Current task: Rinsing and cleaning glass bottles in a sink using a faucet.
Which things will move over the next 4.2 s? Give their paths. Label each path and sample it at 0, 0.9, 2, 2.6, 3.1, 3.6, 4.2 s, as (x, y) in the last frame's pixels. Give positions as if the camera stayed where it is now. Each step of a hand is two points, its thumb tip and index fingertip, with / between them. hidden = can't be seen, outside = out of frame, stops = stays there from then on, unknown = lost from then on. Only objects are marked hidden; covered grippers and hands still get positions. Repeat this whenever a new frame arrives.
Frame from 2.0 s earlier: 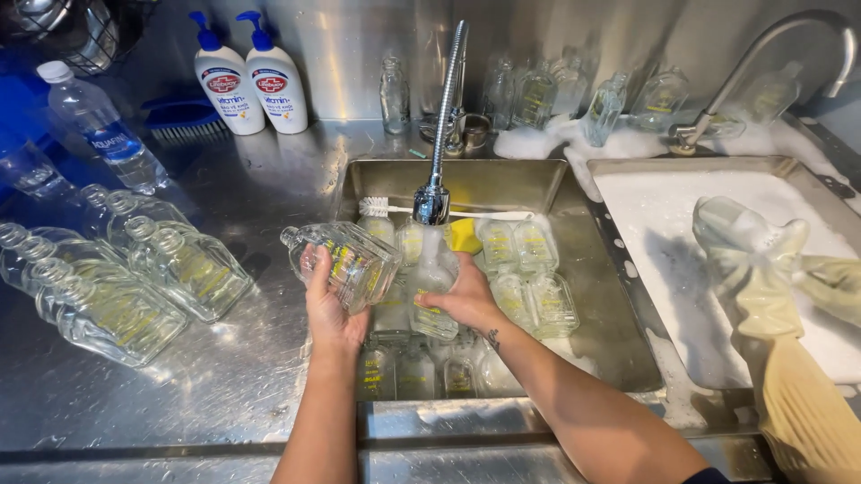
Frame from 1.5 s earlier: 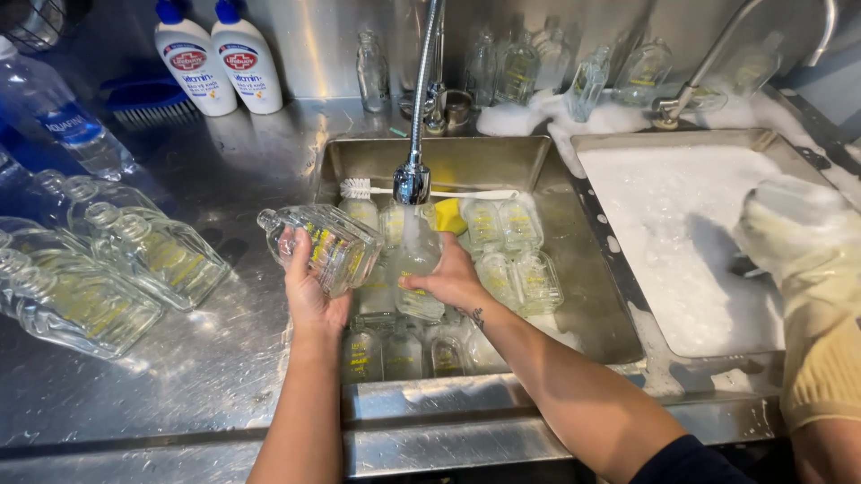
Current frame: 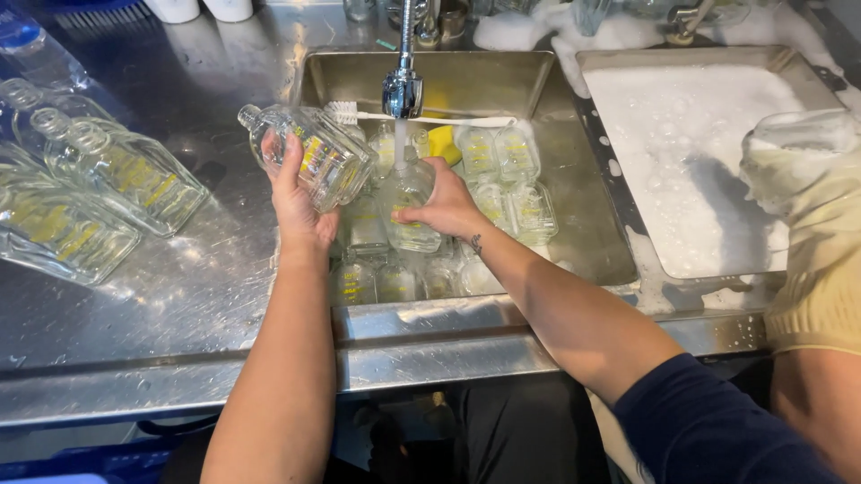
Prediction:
left hand: (295, 132)/(270, 132) (301, 135)/(272, 134) (295, 128)/(271, 128) (295, 128)/(271, 129) (295, 127)/(272, 126) (286, 129)/(274, 130) (277, 133)/(283, 126)

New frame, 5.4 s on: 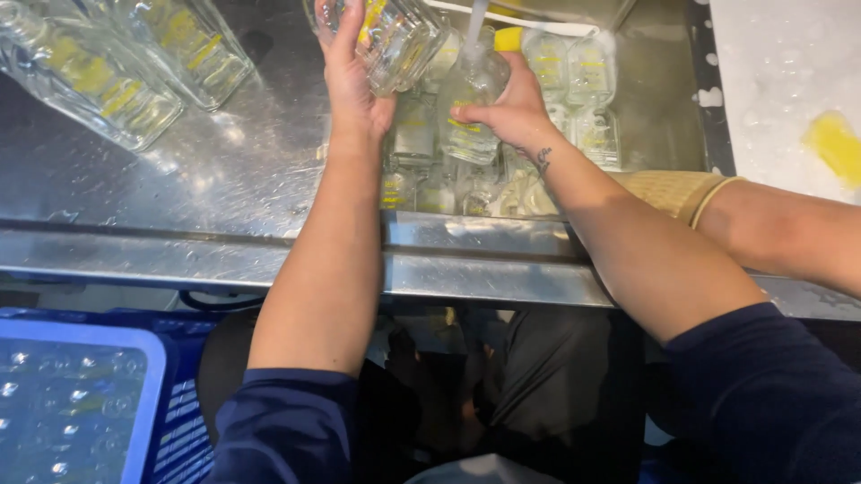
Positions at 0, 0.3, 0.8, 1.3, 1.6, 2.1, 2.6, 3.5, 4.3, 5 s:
pair of clear glass bottles with yellow print: (381, 30) (376, 21) (383, 27) (377, 17) (380, 14) (387, 17) (384, 11) (365, 7) outside outside
left hand: (357, 4)/outside outside outside outside outside outside outside outside outside outside
right hand: (453, 112)/(498, 54) (451, 113)/(499, 53) (456, 116)/(493, 59) (456, 118)/(495, 64) (454, 116)/(496, 63) (460, 117)/(498, 65) (455, 117)/(492, 68) (454, 117)/(492, 69) (462, 144)/(473, 75) (443, 110)/(478, 58)

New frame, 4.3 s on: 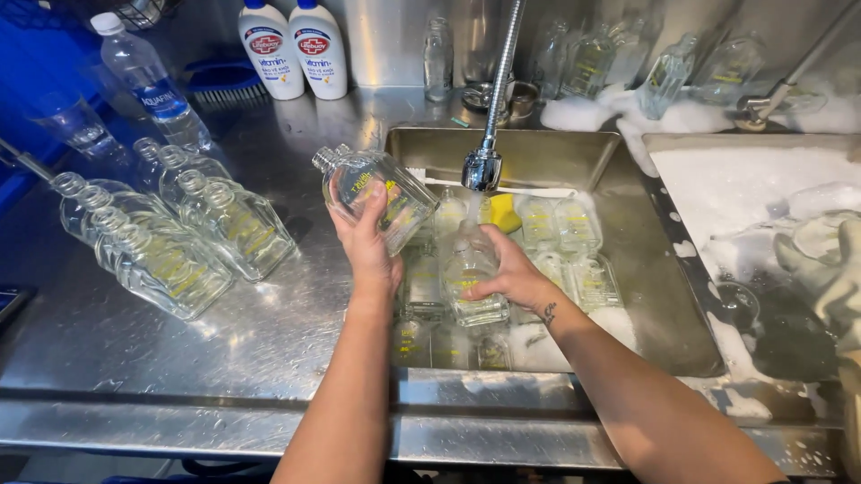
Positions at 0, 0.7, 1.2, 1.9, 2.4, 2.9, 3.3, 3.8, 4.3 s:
pair of clear glass bottles with yellow print: (381, 198) (382, 198) (381, 197) (393, 197) (471, 277) (488, 260) (486, 255) (474, 260) (476, 258)
pair of clear glass bottles with yellow print: (475, 276) (471, 263) (460, 252) (461, 276) (584, 222) (579, 227) (586, 228) (578, 232) (576, 232)
left hand: (387, 182)/(333, 172) (390, 181)/(340, 171) (386, 180)/(336, 171) (390, 183)/(344, 166) (496, 314)/(479, 241) (506, 290)/(486, 230) (507, 280)/(482, 221) (496, 277)/(471, 219) (495, 275)/(471, 217)
right hand: (473, 297)/(477, 239) (454, 271)/(480, 226) (459, 220)/(473, 225) (460, 231)/(455, 246) (627, 215)/(589, 220) (630, 216)/(586, 223) (635, 225)/(596, 227) (627, 233)/(584, 232) (626, 226)/(578, 228)

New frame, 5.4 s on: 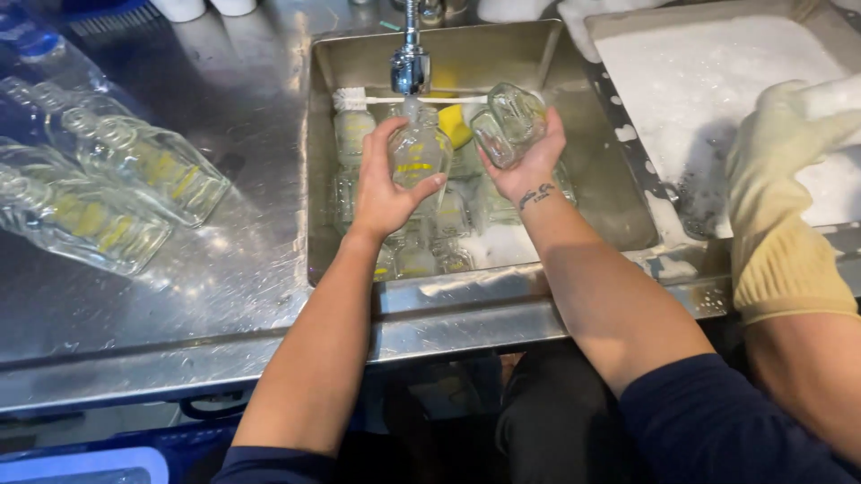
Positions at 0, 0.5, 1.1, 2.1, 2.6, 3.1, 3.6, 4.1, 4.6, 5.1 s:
pair of clear glass bottles with yellow print: (418, 160) (415, 154) (415, 162) (417, 164) (410, 160) (407, 157) (410, 157) (409, 156) (428, 170) (344, 159)
pair of clear glass bottles with yellow print: (509, 125) (509, 124) (510, 126) (511, 126) (510, 126) (511, 125) (513, 126) (514, 127) (522, 119) (482, 138)
left hand: (445, 178)/(405, 117) (442, 173)/(403, 112) (441, 183)/(404, 121) (441, 182)/(407, 123) (435, 176)/(402, 128) (432, 172)/(397, 123) (432, 174)/(398, 124) (432, 175)/(398, 125) (437, 195)/(448, 149) (341, 189)/(396, 178)
right hand: (552, 102)/(517, 119) (553, 99)/(527, 114) (554, 105)/(520, 122) (555, 103)/(515, 123) (556, 103)/(517, 128) (559, 102)/(517, 127) (560, 103)/(519, 128) (562, 101)/(520, 127) (544, 100)/(543, 102) (470, 129)/(514, 96)

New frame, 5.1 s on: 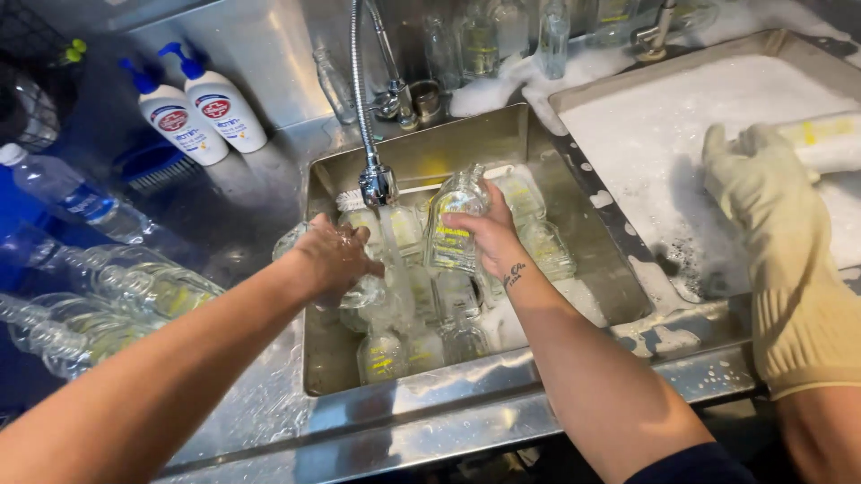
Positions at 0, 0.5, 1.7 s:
pair of clear glass bottles with yellow print: (330, 265) (301, 258) (307, 277)
pair of clear glass bottles with yellow print: (456, 225) (414, 270) (409, 277)
left hand: (328, 292)/(382, 272) (279, 284)/(347, 262) (276, 319)/(352, 264)
right hand: (439, 220)/(482, 181) (402, 299)/(411, 224) (392, 299)/(402, 235)

